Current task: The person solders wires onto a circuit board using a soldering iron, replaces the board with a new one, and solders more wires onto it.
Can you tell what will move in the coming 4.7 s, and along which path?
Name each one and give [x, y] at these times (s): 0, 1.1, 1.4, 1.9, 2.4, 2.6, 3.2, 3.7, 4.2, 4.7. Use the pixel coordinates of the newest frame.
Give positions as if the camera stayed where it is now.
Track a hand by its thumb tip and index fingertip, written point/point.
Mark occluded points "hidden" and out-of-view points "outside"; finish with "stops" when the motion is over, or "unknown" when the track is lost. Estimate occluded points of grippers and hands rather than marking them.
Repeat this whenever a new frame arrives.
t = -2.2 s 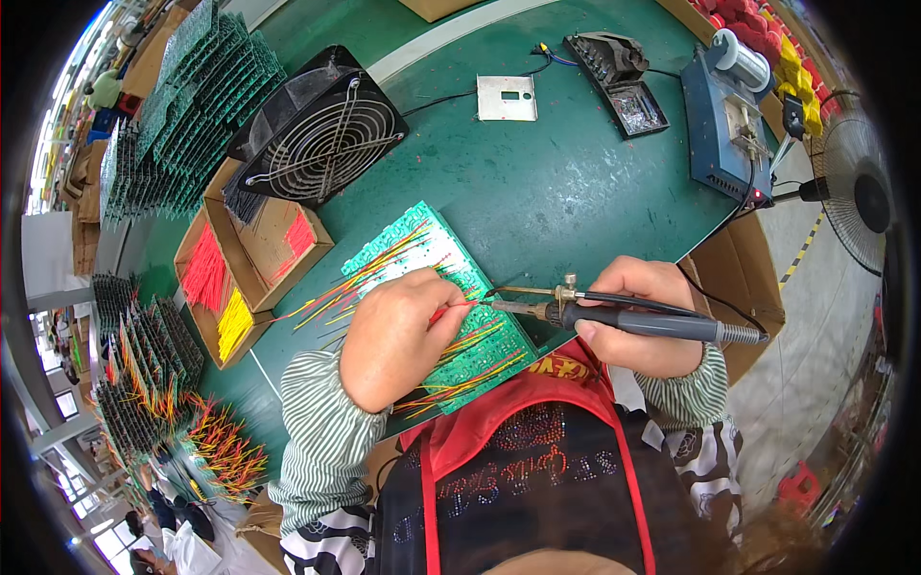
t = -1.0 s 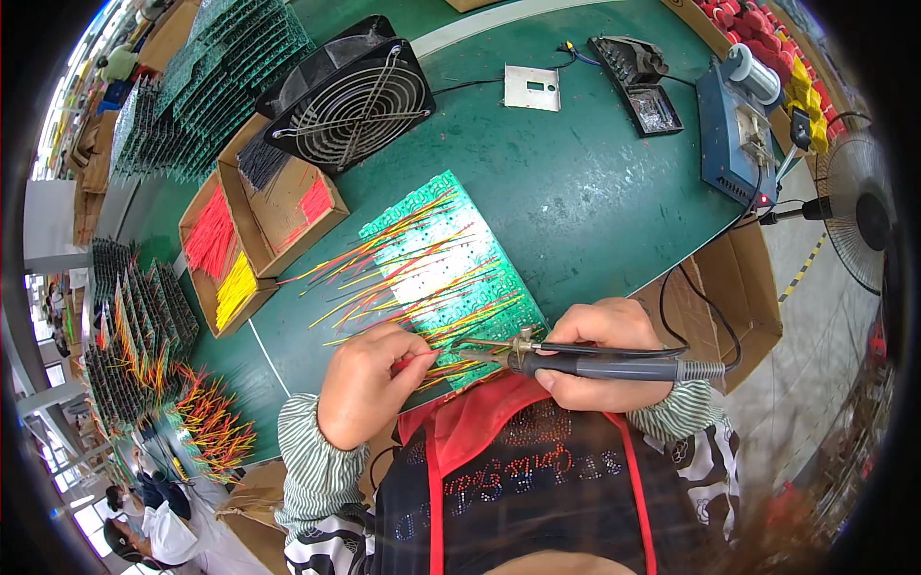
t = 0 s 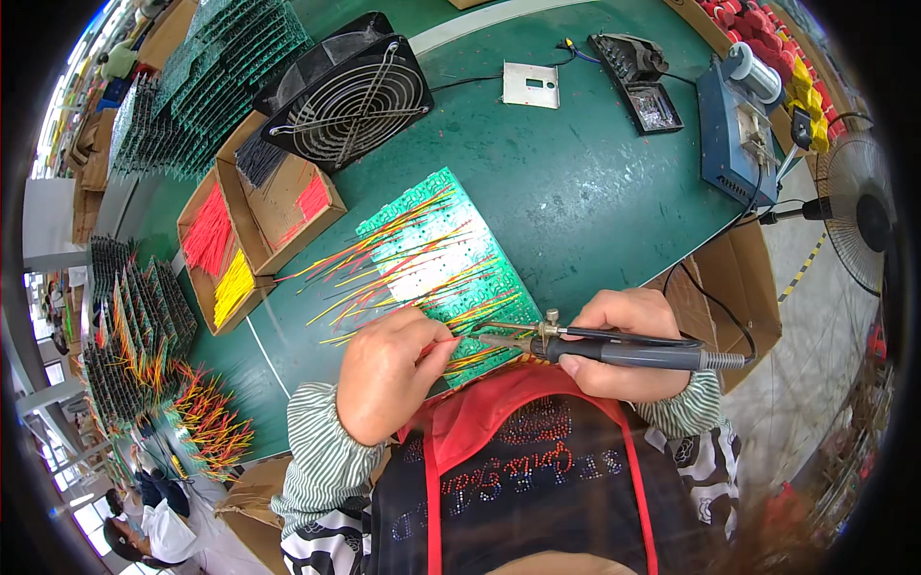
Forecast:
grey soldering iron with solder feeder: [612, 351] [637, 341] [656, 340] [636, 339] [652, 337] [664, 336] [661, 330] [667, 355] [608, 397] [607, 394]
small bunch of short red wires: [449, 341] [474, 324] [477, 317] [472, 327] [475, 325] [491, 312] [497, 310] [461, 340] [446, 381] [446, 384]
left hand: [448, 345]/[442, 342] [472, 333]/[463, 331] [467, 322]/[460, 318] [473, 333]/[462, 331] [472, 331]/[463, 329] [482, 315]/[477, 310] [497, 319]/[484, 319] [456, 351]/[452, 341] [446, 388]/[440, 384] [443, 389]/[437, 387]
right hand: [567, 359]/[582, 344] [593, 347]/[610, 330] [614, 344]/[631, 328] [593, 348]/[611, 331] [611, 342]/[628, 324] [621, 338]/[637, 324] [619, 334]/[635, 317] [628, 361]/[644, 344] [563, 409]/[577, 389] [564, 406]/[578, 386]

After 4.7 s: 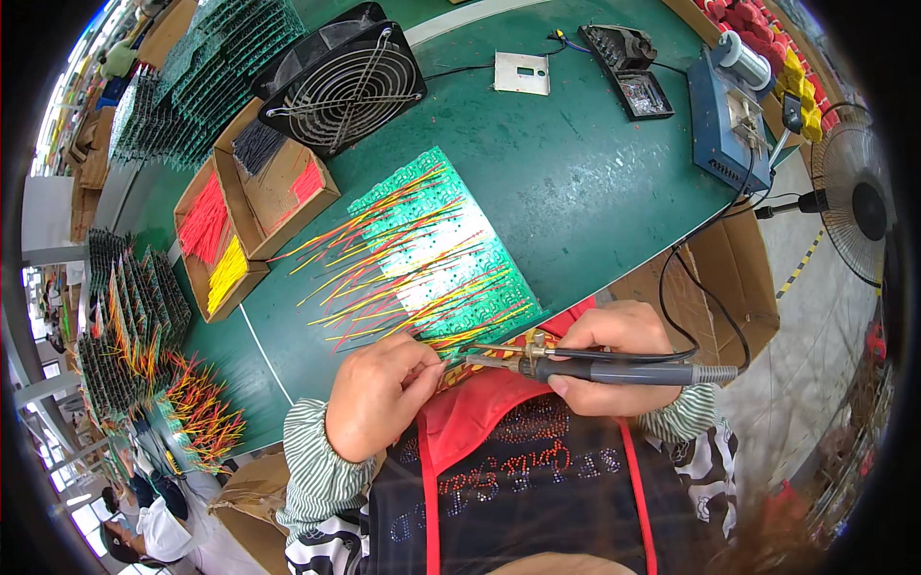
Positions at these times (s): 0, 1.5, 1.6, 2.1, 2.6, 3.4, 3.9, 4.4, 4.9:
grey soldering iron with solder feeder: [603, 369] [647, 355] [645, 355] [657, 337] [664, 306] [666, 300] [678, 336] [670, 347] [675, 340]
small bunch of short red wires: [437, 365] [490, 339] [491, 338] hidden hidden hidden hidden hidden hidden
left hand: [435, 370]/[428, 368] [485, 344]/[479, 339] [486, 344]/[480, 339] [466, 345]/[461, 341] [297, 172]/[292, 174] [291, 170]/[288, 168] [435, 312]/[440, 301] [506, 328]/[503, 323] [506, 325]/[502, 320]
right hand: [558, 382]/[572, 361] [607, 360]/[624, 346] [606, 361]/[620, 347] [616, 346]/[631, 327] [622, 311]/[637, 292] [624, 304]/[640, 286] [637, 340]/[654, 319] [632, 352]/[644, 333] [638, 343]/[649, 324]

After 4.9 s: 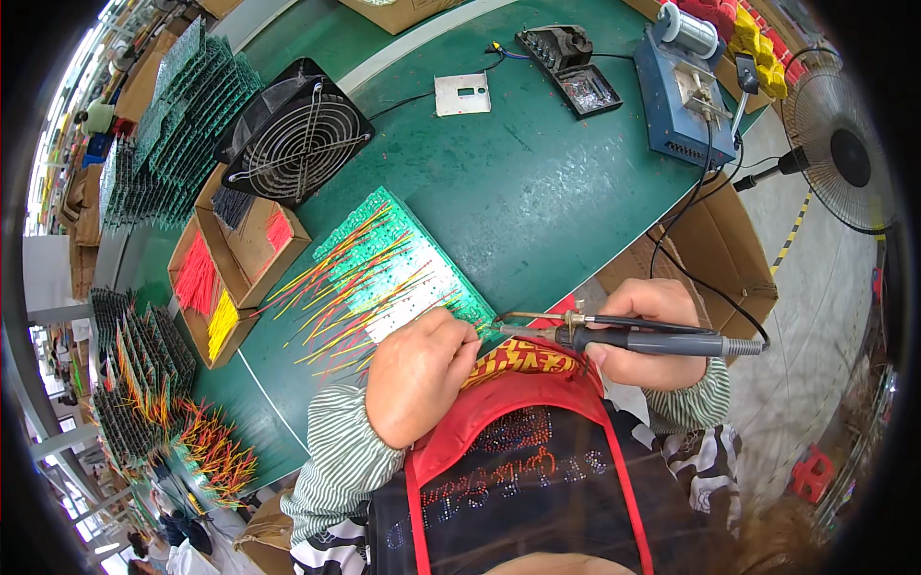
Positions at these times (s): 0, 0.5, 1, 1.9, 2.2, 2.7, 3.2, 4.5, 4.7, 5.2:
grey soldering iron with solder feeder: [633, 341] [625, 289] [599, 262] [575, 225] [565, 228] [550, 219] [550, 220] [506, 239] [479, 241] [455, 236]
green circuit board with red and yellow wires: [401, 283] [401, 283] [311, 332] [198, 462] stops
bunch of long red wires: hidden hidden hidden hidden hidden [205, 267] [192, 263] [310, 274] [320, 279] [323, 276]
left hand: [470, 346]/[465, 342] [335, 246]/[316, 223] [234, 337]/[221, 322] [190, 469]/[185, 474] [205, 332]/[198, 330] [214, 270]/[208, 273] [197, 264]/[195, 263] [309, 278]/[306, 273] [336, 278]/[329, 274] [342, 276]/[335, 274]
right hand: [593, 350]/[603, 329] [583, 296]/[595, 279] [569, 267]/[582, 253] [552, 233]/[557, 216] [534, 237]/[540, 226] [518, 231]/[530, 214] [517, 229]/[527, 214] [460, 251]/[472, 231] [432, 256]/[444, 236] [405, 251]/[419, 236]

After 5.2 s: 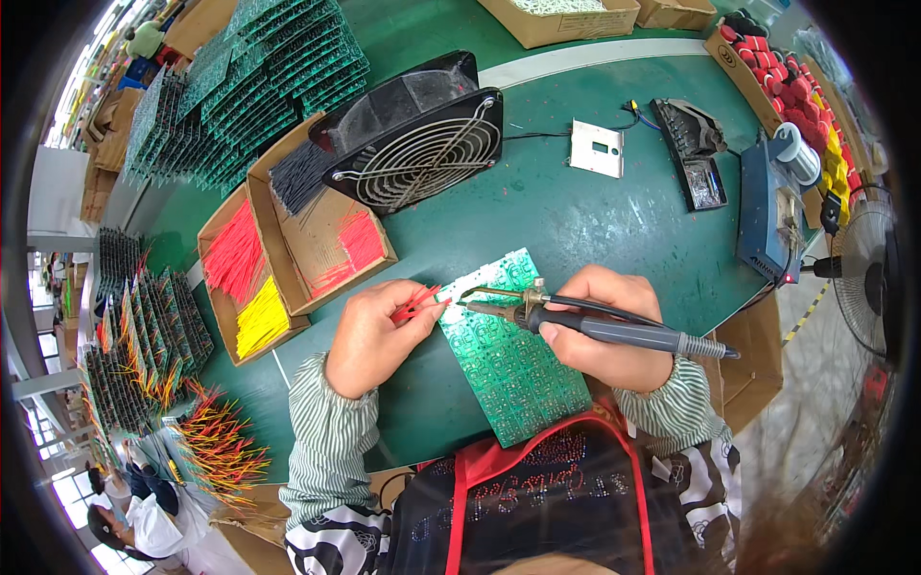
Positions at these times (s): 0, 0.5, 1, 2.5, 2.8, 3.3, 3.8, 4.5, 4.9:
grey soldering iron with solder feeder: [604, 329] [605, 328] [635, 324] [649, 314] [649, 312] [672, 310] [669, 306] [679, 326] [628, 369]
bunch of long red wires: [412, 305] [413, 304] [402, 280] [472, 281] [473, 281] [475, 267] [496, 269] [460, 258] [430, 343]
left hand: [437, 312]/[426, 305] [436, 314]/[427, 306] [400, 280]/[393, 275] [483, 289]/[473, 283] [485, 289]/[475, 284] [470, 268]/[462, 263] [510, 275]/[499, 270] [462, 266]/[455, 257] [438, 347]/[431, 340]
right hand: [548, 328]/[565, 314] [553, 329]/[568, 312] [583, 324]/[594, 307] [605, 312]/[617, 296] [605, 310]/[617, 294] [630, 307]/[641, 292] [627, 303]/[637, 290] [638, 320]/[649, 307] [583, 368]/[599, 355]

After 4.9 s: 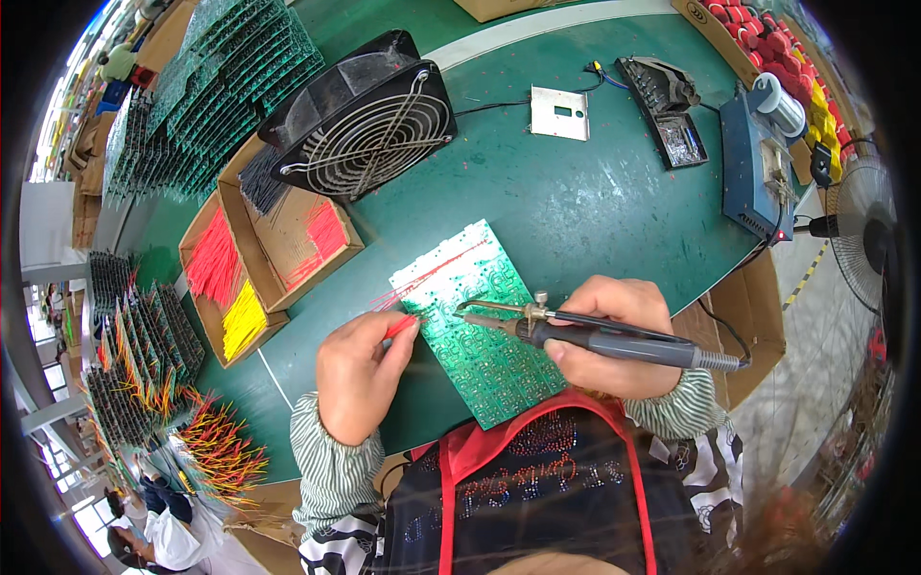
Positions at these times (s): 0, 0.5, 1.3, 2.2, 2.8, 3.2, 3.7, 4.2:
grey soldering iron with solder feeder: [604, 341] [584, 336] [614, 331] [615, 325] [641, 321] [637, 320] [657, 317] [662, 311]
bunch of long red wires: [400, 326] [407, 321] [367, 319] [433, 308] [450, 298] [455, 297] [319, 270] [481, 278]
left hand: [409, 330]/[401, 324] [421, 329]/[411, 322] [371, 313]/[363, 307] [445, 314]/[435, 310] [458, 302]/[448, 298] [469, 302]/[458, 297] [355, 270]/[348, 261] [494, 284]/[480, 281]
right hand: [555, 341]/[571, 327] [533, 340]/[549, 324] [565, 335]/[578, 317] [570, 330]/[585, 312] [596, 321]/[610, 303] [591, 321]/[603, 303] [615, 318]/[628, 300] [622, 311]/[634, 293]

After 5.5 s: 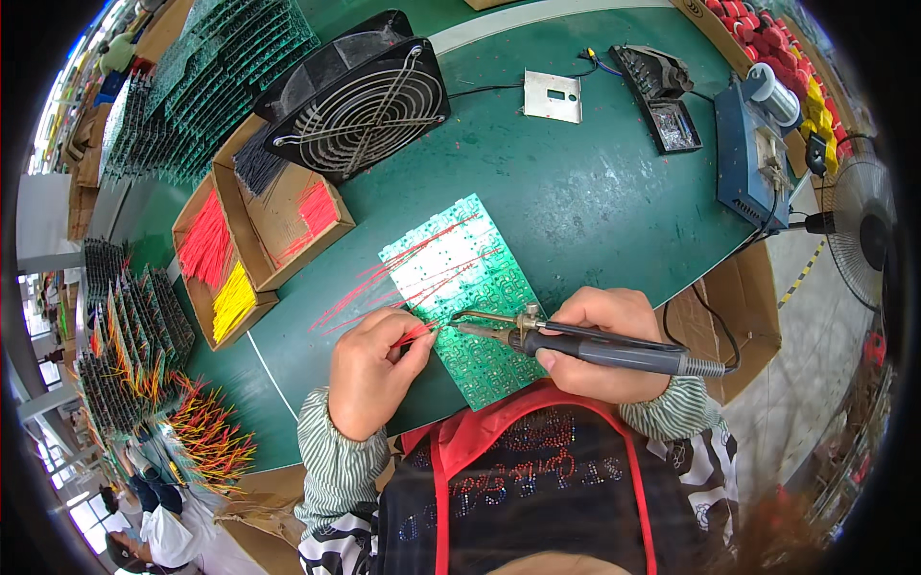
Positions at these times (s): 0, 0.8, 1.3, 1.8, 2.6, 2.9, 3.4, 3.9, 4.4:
grey soldering iron with solder feeder: [593, 348] [613, 346] [620, 342] [626, 337] [645, 333] [649, 331] [664, 327] [669, 323] [672, 317]
bunch of long red wires: [412, 335] [306, 325] [435, 328] [436, 330] [463, 315] [461, 314] [390, 291] [488, 296] [489, 294]
left hand: [428, 339]/[419, 332] [330, 311]/[319, 302] [451, 326]/[440, 324] [445, 326]/[436, 324] [474, 314]/[465, 311] [471, 314]/[462, 312] [393, 294]/[381, 285] [500, 297]/[490, 295] [494, 297]/[486, 293]
right hand: [545, 353]/[561, 339] [570, 349]/[586, 332] unknown

